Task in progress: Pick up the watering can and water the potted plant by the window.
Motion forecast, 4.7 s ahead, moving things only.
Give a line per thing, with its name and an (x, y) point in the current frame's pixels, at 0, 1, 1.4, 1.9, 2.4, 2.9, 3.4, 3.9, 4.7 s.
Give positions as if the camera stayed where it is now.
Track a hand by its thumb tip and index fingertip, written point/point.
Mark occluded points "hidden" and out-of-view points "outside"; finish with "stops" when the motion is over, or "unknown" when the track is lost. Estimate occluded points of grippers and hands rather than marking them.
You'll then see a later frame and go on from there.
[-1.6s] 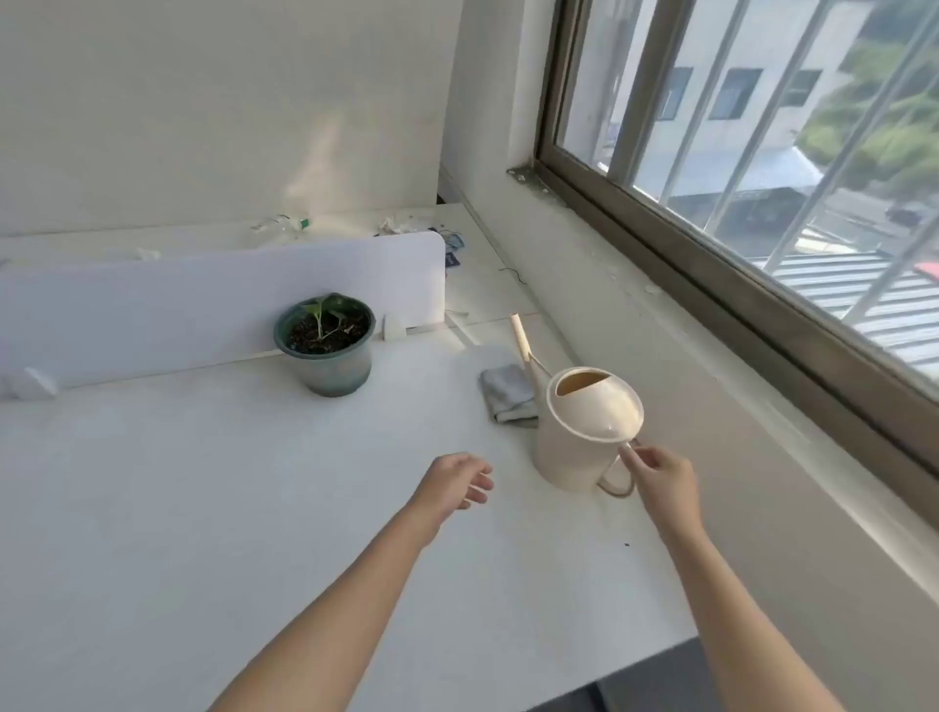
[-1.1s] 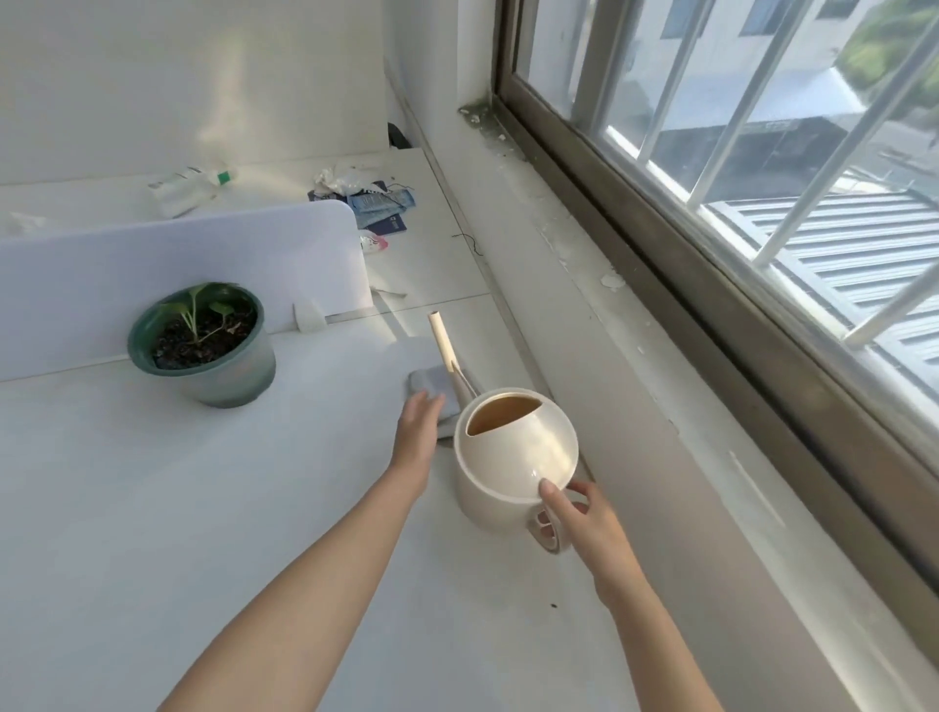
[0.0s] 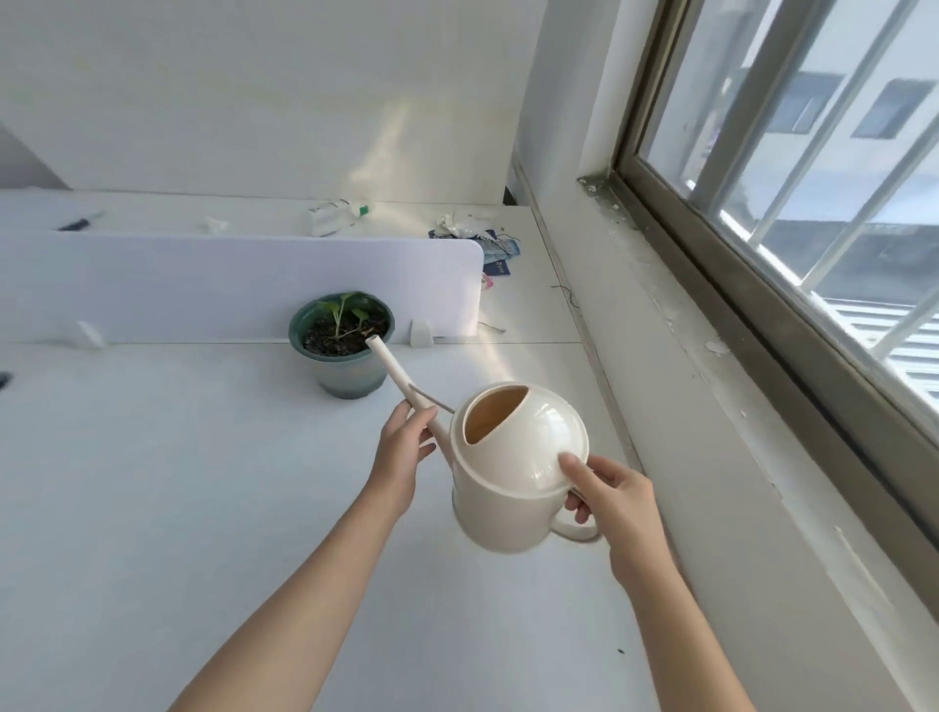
cream watering can: (515, 464) (401, 447) (405, 437) (439, 430) (431, 432) (399, 451) (411, 516) (365, 534) (344, 534)
left hand: (432, 409)/(443, 407) (349, 388)/(352, 388) (347, 378)/(357, 380) (384, 370)/(390, 378) (373, 370)/(387, 381) (336, 389)/(344, 394) (323, 450)/(340, 448) (267, 485)/(277, 466) (229, 507)/(239, 485)
right hand: (558, 454)/(560, 479) (402, 405)/(415, 447) (409, 385)/(433, 438) (444, 374)/(454, 426) (421, 373)/(432, 426) (385, 403)/(396, 452) (446, 493)/(435, 548) (402, 519)/(403, 564) (372, 511)/(351, 542)

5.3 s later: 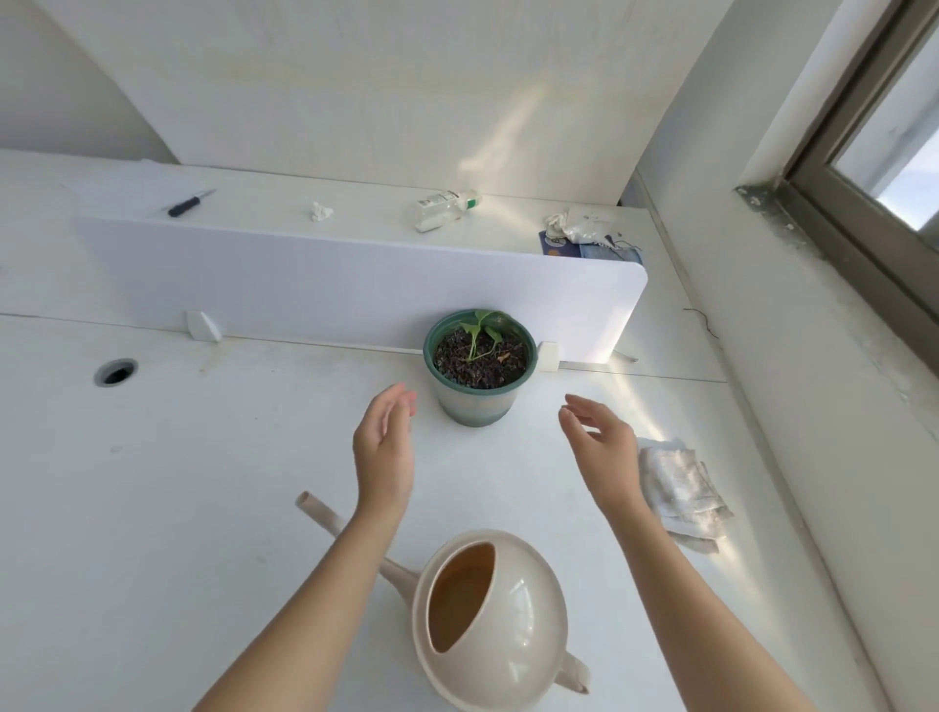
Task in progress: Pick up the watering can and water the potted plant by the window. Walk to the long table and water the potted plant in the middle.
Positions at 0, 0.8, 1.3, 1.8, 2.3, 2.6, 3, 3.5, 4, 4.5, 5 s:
cream watering can: (490, 621) (490, 621) (490, 621) (490, 621) (490, 621) (490, 621) (490, 621) (495, 602) (420, 657) outside hidden
left hand: (399, 403)/(409, 383) (435, 344)/(436, 346) (423, 346)/(417, 344) (438, 364)/(434, 353) (340, 427)/(365, 421) (248, 557)/(269, 548) (313, 563)/(300, 533) (376, 540)/(356, 509) (160, 658)/(205, 642) unknown
right hand: (564, 410)/(561, 392) (528, 362)/(536, 342) (533, 379)/(527, 366) (538, 345)/(541, 346) (561, 424)/(549, 421) (582, 556)/(570, 553) (560, 666)/(596, 605) (518, 646)/(525, 632) outside/(458, 697) outside unknown

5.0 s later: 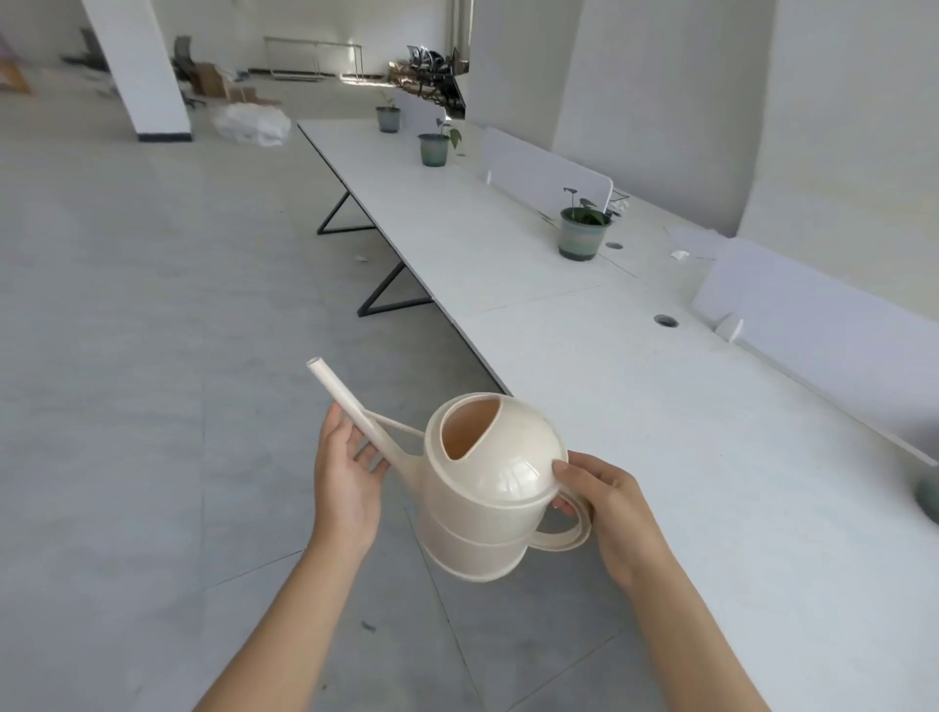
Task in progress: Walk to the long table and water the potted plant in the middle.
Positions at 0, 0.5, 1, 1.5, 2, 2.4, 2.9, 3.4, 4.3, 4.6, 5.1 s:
cream watering can: (489, 483) (413, 397) (397, 320) (385, 254) (406, 239) (443, 227) (493, 235) (522, 247) (545, 258) (547, 265) (565, 260)
left hand: (350, 413)/(357, 386) (311, 354)/(299, 319) (318, 281)/(297, 266) (326, 213)/(319, 196) (359, 198)/(353, 192) (406, 186)/(402, 179) (473, 182)/(479, 182) (522, 193)/(529, 187) (559, 205)/(564, 217) (562, 208)/(559, 219) (576, 201)/(570, 206)
right hand: (551, 469)/(535, 468) (440, 365)/(432, 364) (425, 284)/(416, 282) (397, 220)/(391, 223) (412, 201)/(407, 202) (449, 192)/(447, 192) (484, 190)/(487, 190) (500, 190)/(506, 193) (530, 184)/(531, 174) (540, 198)/(533, 177) (558, 190)/(548, 179)

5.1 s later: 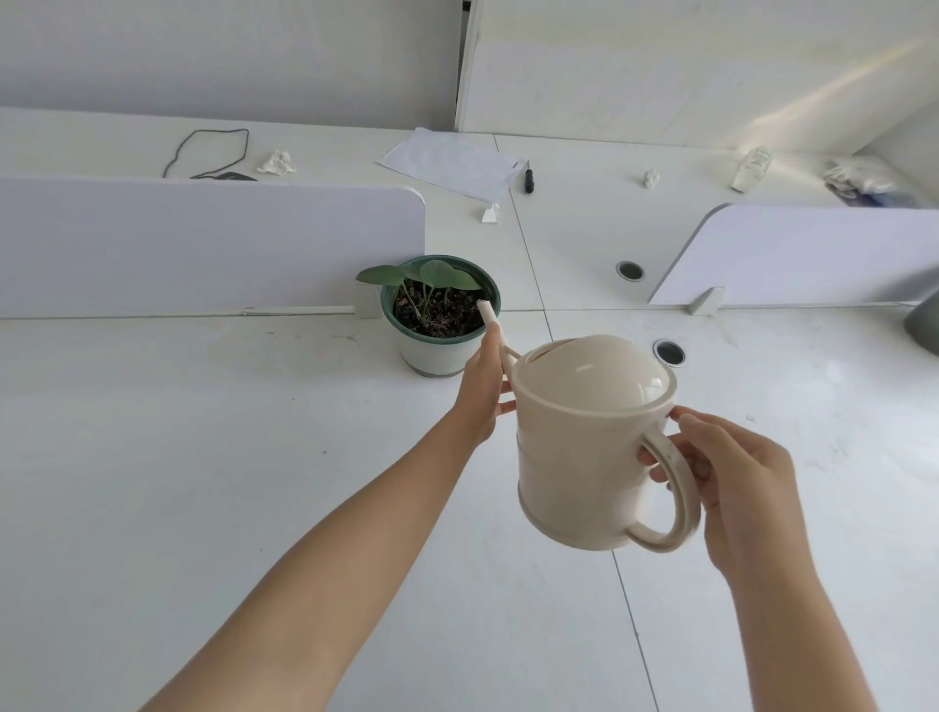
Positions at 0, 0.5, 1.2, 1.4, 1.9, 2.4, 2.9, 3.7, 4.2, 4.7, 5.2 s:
cream watering can: (590, 439) (566, 449) (547, 496) (551, 531) (504, 567) (449, 568) (446, 579) stops
left hand: (499, 321)/(520, 349) (464, 333)/(487, 359) (433, 370)/(461, 381) (435, 406)/(462, 414) (358, 477)/(379, 462) (268, 532)/(287, 495) (318, 373)/(331, 345) (380, 316)/(386, 300) (376, 301)/(395, 281) (329, 340)/(333, 330) (183, 568)/(197, 545)
right hand: (676, 422)/(652, 428) (644, 427)/(612, 446) (618, 513)/(589, 520) (628, 565)/(603, 569) (569, 634)/(550, 651) (510, 645)/(493, 662) (512, 363)/(502, 341) (492, 285)/(483, 281) (486, 317)/(472, 307) (520, 340)/(517, 332) (550, 583)/(527, 589)

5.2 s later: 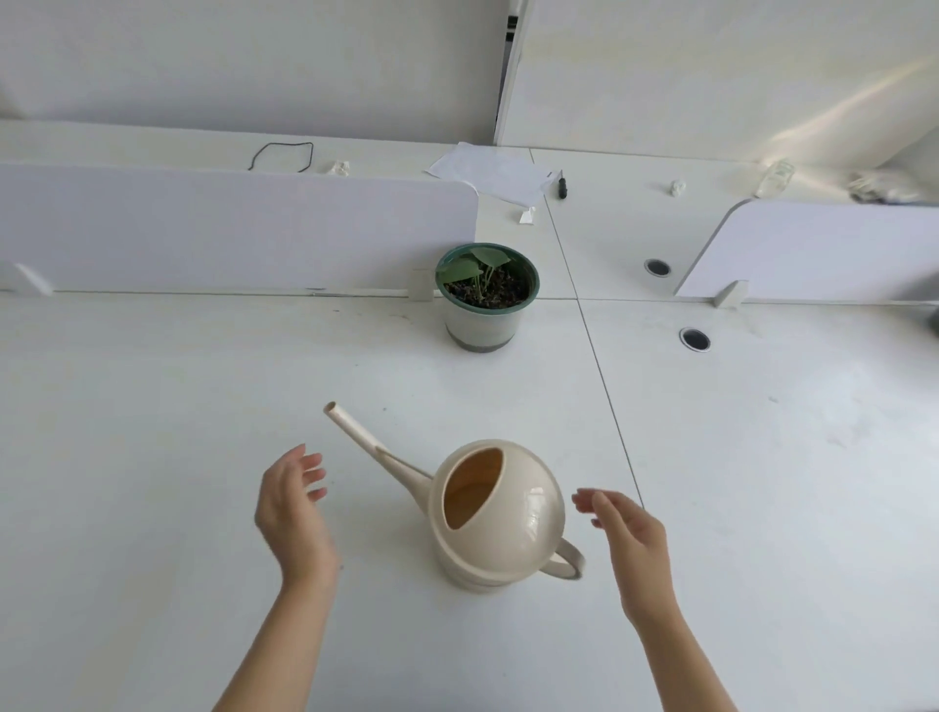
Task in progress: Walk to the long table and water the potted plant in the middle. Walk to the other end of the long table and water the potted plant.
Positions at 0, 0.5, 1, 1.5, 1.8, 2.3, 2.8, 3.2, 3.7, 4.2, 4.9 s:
cream watering can: (494, 512) (497, 508) (482, 528) outside outside outside outside outside outside outside outside
left hand: (294, 464)/(306, 445) (373, 438)/(375, 424) (280, 494)/(301, 472) outside unknown
right hand: (591, 498)/(572, 498) (552, 525)/(542, 553) (558, 550)/(553, 592) outside outside unknown

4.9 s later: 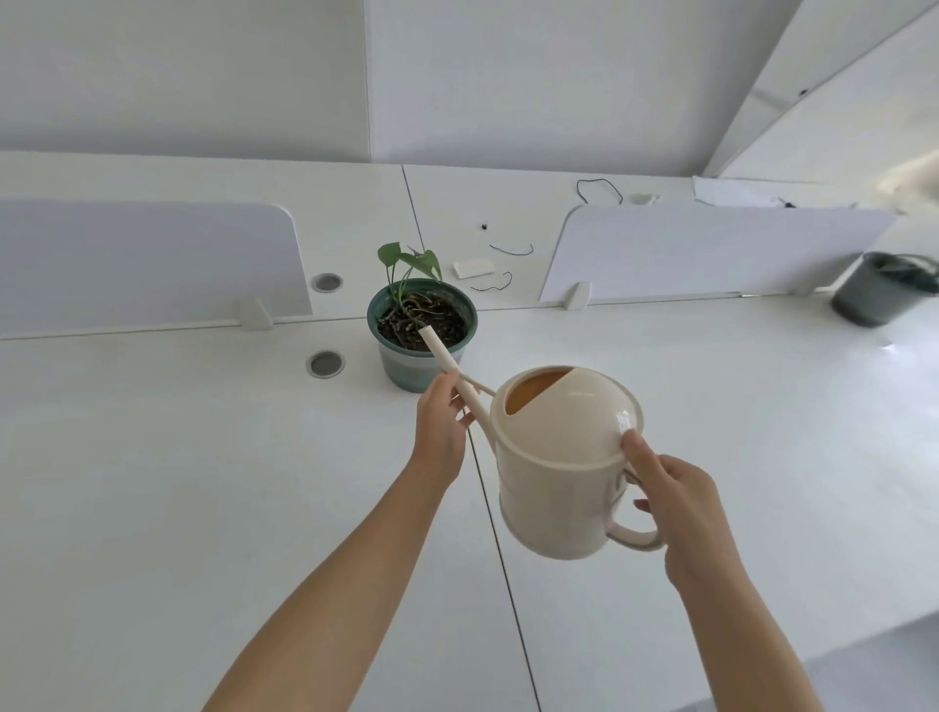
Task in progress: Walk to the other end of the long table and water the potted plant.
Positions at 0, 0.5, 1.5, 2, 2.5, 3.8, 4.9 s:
cream watering can: (562, 460) (545, 434) (569, 422) (557, 483) (521, 519) (443, 528) (443, 528)
left hand: (456, 374)/(471, 379) (446, 353)/(459, 362) (478, 338)/(488, 344) (447, 396)/(460, 403) (389, 458)/(403, 454) (308, 481)/(320, 459) (362, 322)/(356, 321)
right hand: (620, 428)/(622, 487) (592, 388)/(638, 439) (608, 376)/(614, 426) (599, 461)/(591, 486) (593, 495)/(591, 541) (512, 414)/(500, 421) (485, 306)/(475, 307)

